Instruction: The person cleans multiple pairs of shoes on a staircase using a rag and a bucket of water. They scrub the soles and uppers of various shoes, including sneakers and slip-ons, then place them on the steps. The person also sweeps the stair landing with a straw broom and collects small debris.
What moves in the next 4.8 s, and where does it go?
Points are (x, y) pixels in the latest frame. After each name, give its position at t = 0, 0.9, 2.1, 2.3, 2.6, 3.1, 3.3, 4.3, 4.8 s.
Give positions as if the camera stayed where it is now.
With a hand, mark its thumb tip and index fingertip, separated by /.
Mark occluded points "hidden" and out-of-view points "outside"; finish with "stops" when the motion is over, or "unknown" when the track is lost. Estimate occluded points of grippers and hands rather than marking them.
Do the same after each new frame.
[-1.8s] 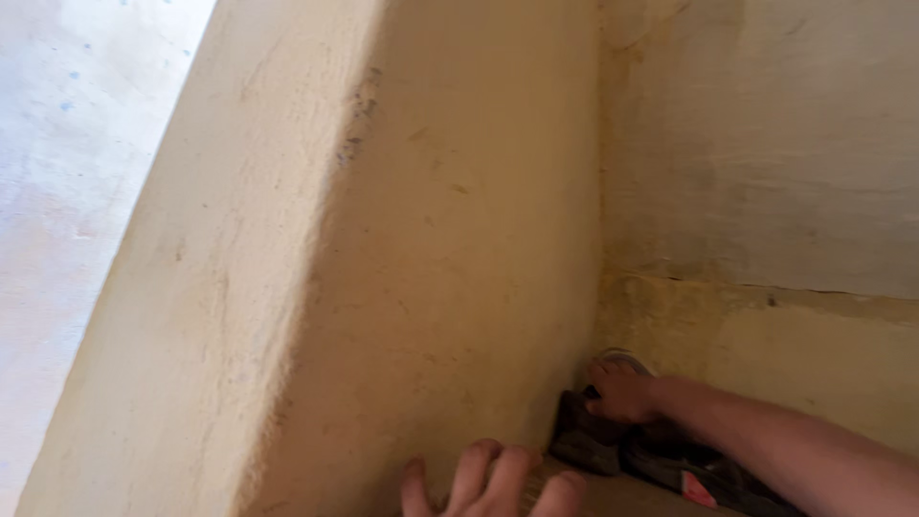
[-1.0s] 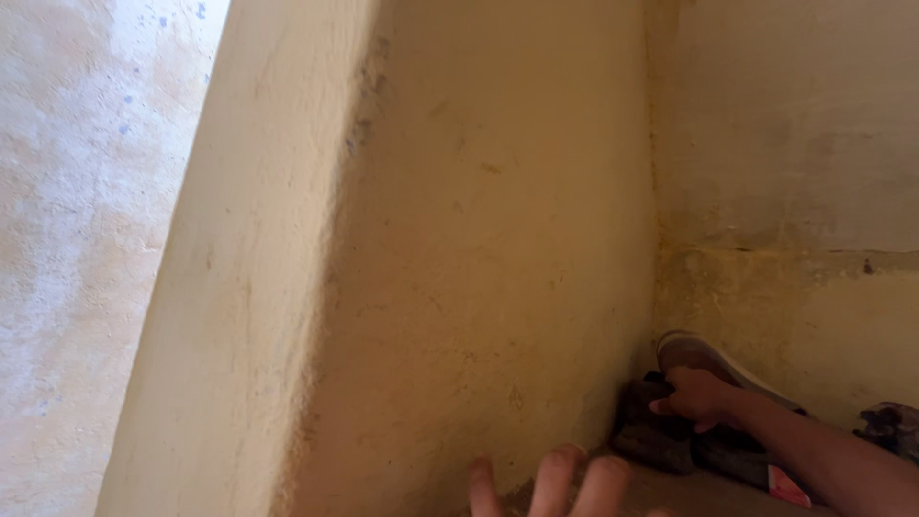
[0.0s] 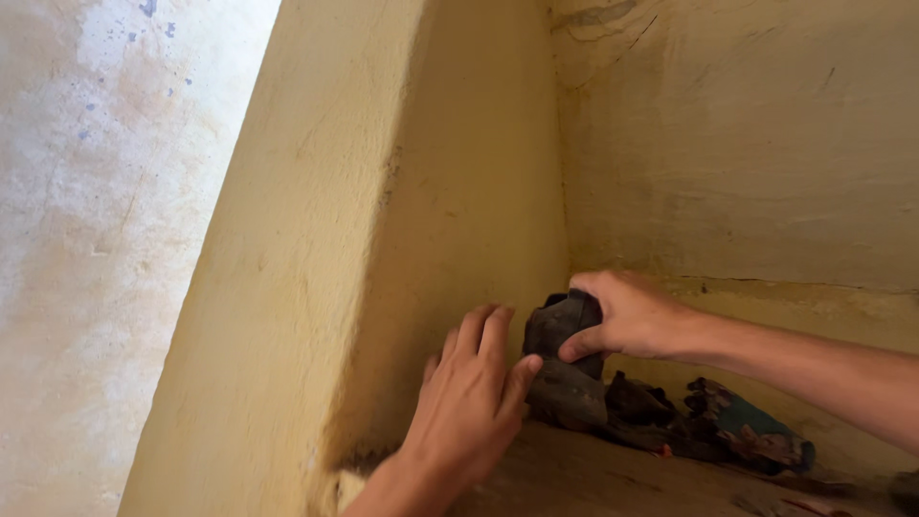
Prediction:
dark gray sneaker: (566, 365) hidden hidden hidden hidden hidden hidden outside hidden
left hand: (535, 362)/(505, 307) (587, 365)/(547, 279) unknown
right hand: (560, 357)/(564, 318) (599, 374)/(604, 296) outside outside outside unknown

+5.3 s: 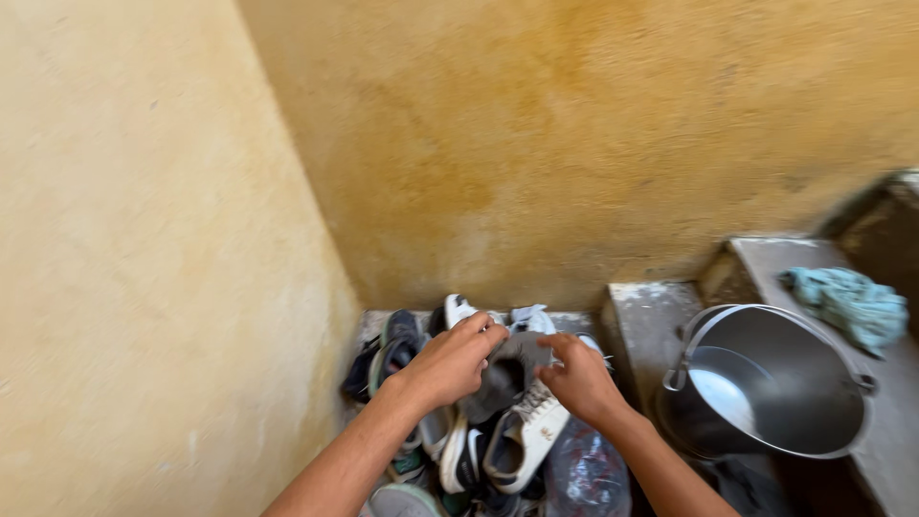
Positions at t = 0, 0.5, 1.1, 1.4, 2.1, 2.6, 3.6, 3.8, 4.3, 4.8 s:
left hand: (476, 367)/(502, 337) (746, 322)/(863, 212) unknown
right hand: (536, 369)/(539, 338) (804, 297)/(879, 215) unknown

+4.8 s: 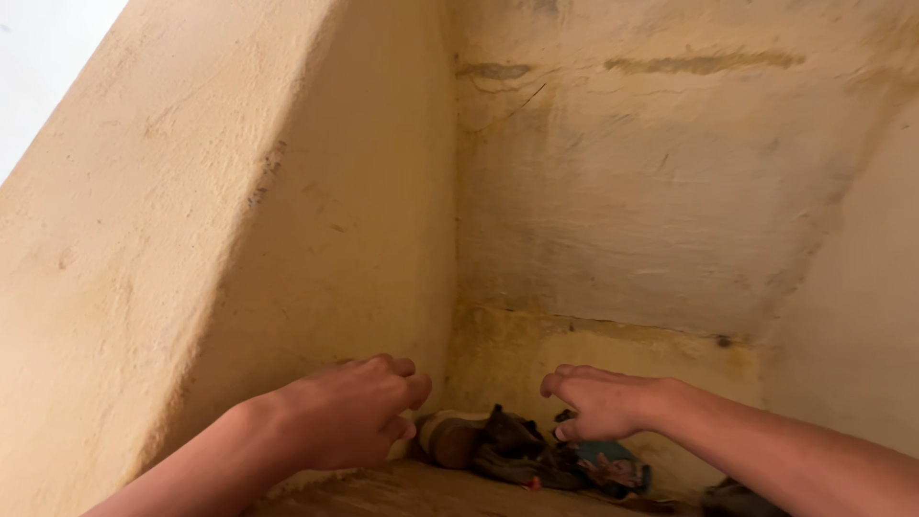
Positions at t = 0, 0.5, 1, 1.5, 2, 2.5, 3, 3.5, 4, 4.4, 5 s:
dark gray sneaker: (517, 451) (517, 451) (517, 451) (516, 452) (524, 446) (523, 453) (455, 404) (428, 388) (414, 404) (407, 403) (391, 397)
white sneaker with black heel: (449, 439) (449, 439) (449, 439) (449, 439) (449, 439) (449, 439) (449, 439) (449, 439) (485, 466) (496, 463) (520, 466)
left hand: (408, 429)/(413, 407) (369, 424)/(400, 391) (377, 436)/(407, 390) (363, 452)/(385, 418) (355, 455)/(377, 423) (390, 435)/(395, 418) (420, 412)/(419, 353) (381, 381)/(395, 384) (362, 405)/(357, 408) (371, 401)/(365, 406) (390, 455)/(392, 410)
right hand: (562, 434)/(547, 393) (485, 406)/(485, 373) (485, 446)/(501, 407) (502, 446)/(518, 412) (506, 438)/(513, 394) (495, 435)/(510, 427) (422, 401)/(408, 398) (442, 448)/(424, 429) (461, 465)/(448, 438) (467, 452)/(475, 426) (513, 463)/(507, 460)

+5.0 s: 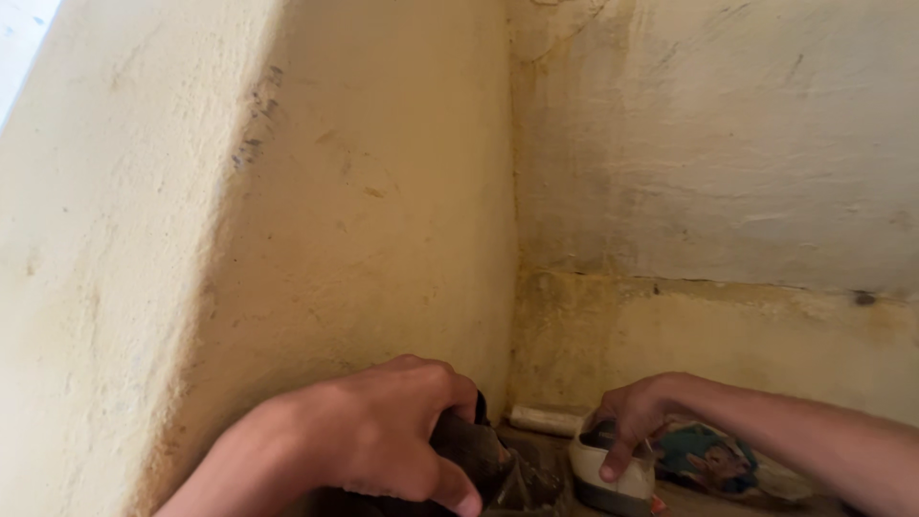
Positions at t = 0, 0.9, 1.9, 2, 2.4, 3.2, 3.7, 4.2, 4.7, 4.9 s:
dark gray sneaker: (467, 467) outside hidden hidden hidden hidden hidden hidden hidden hidden
white sneaker with black heel: (612, 465) outside hidden hidden hidden hidden hidden hidden hidden outside
left hand: (467, 509)/(462, 436) (465, 476)/(440, 406) unknown
right hand: (607, 467)/(595, 458) outside/(802, 498) outside/(894, 454) unknown

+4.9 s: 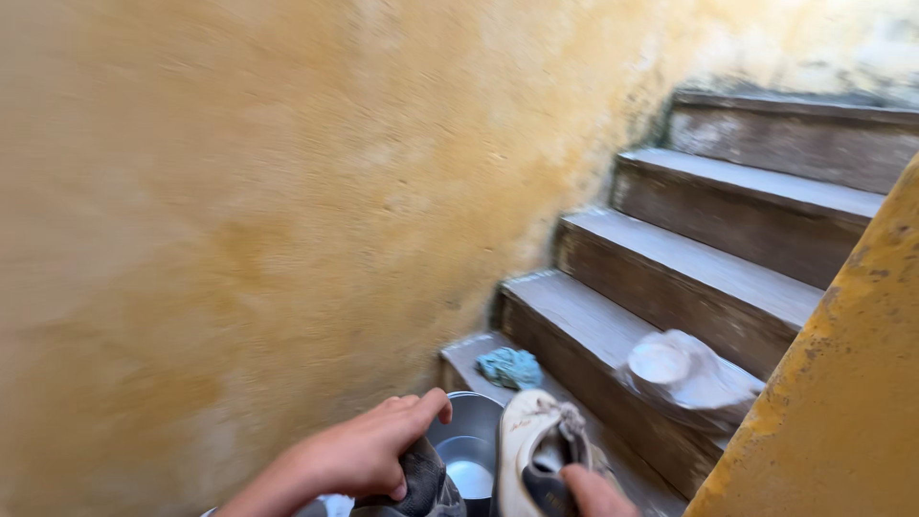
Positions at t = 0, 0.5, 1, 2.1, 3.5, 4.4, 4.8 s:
dark gray sneaker: (416, 488) (542, 422) (570, 403) (552, 444) (552, 444) hidden hidden
white sneaker with black heel: (546, 457) (597, 482) (617, 492) (611, 483) (563, 405) hidden hidden
left hand: (395, 485)/(443, 422) (501, 407)/(521, 396) (548, 407)/(557, 394) (543, 419)/(562, 400) (477, 410)/(485, 387) (574, 257)/(586, 188) (654, 155)/outside
right hand: (561, 494)/(562, 464) outside/(606, 495) outside/(611, 503) outside/(615, 497) (583, 444)/(589, 405) (577, 261)/(602, 194) (646, 155)/(712, 1)

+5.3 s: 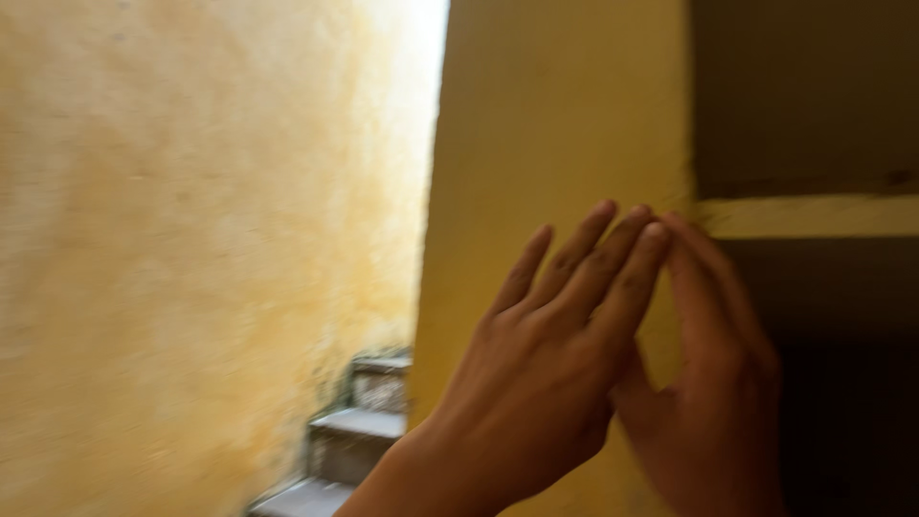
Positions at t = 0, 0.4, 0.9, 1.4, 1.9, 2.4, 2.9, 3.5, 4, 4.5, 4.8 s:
left hand: (591, 358)/(653, 229) (850, 225)/(904, 119) (876, 235)/(878, 166) (901, 265)/(839, 200) outside outside outside outside outside outside (908, 231)/(891, 240)
right hand: (614, 314)/(661, 219) outside outside outside outside outside outside outside outside outside outside

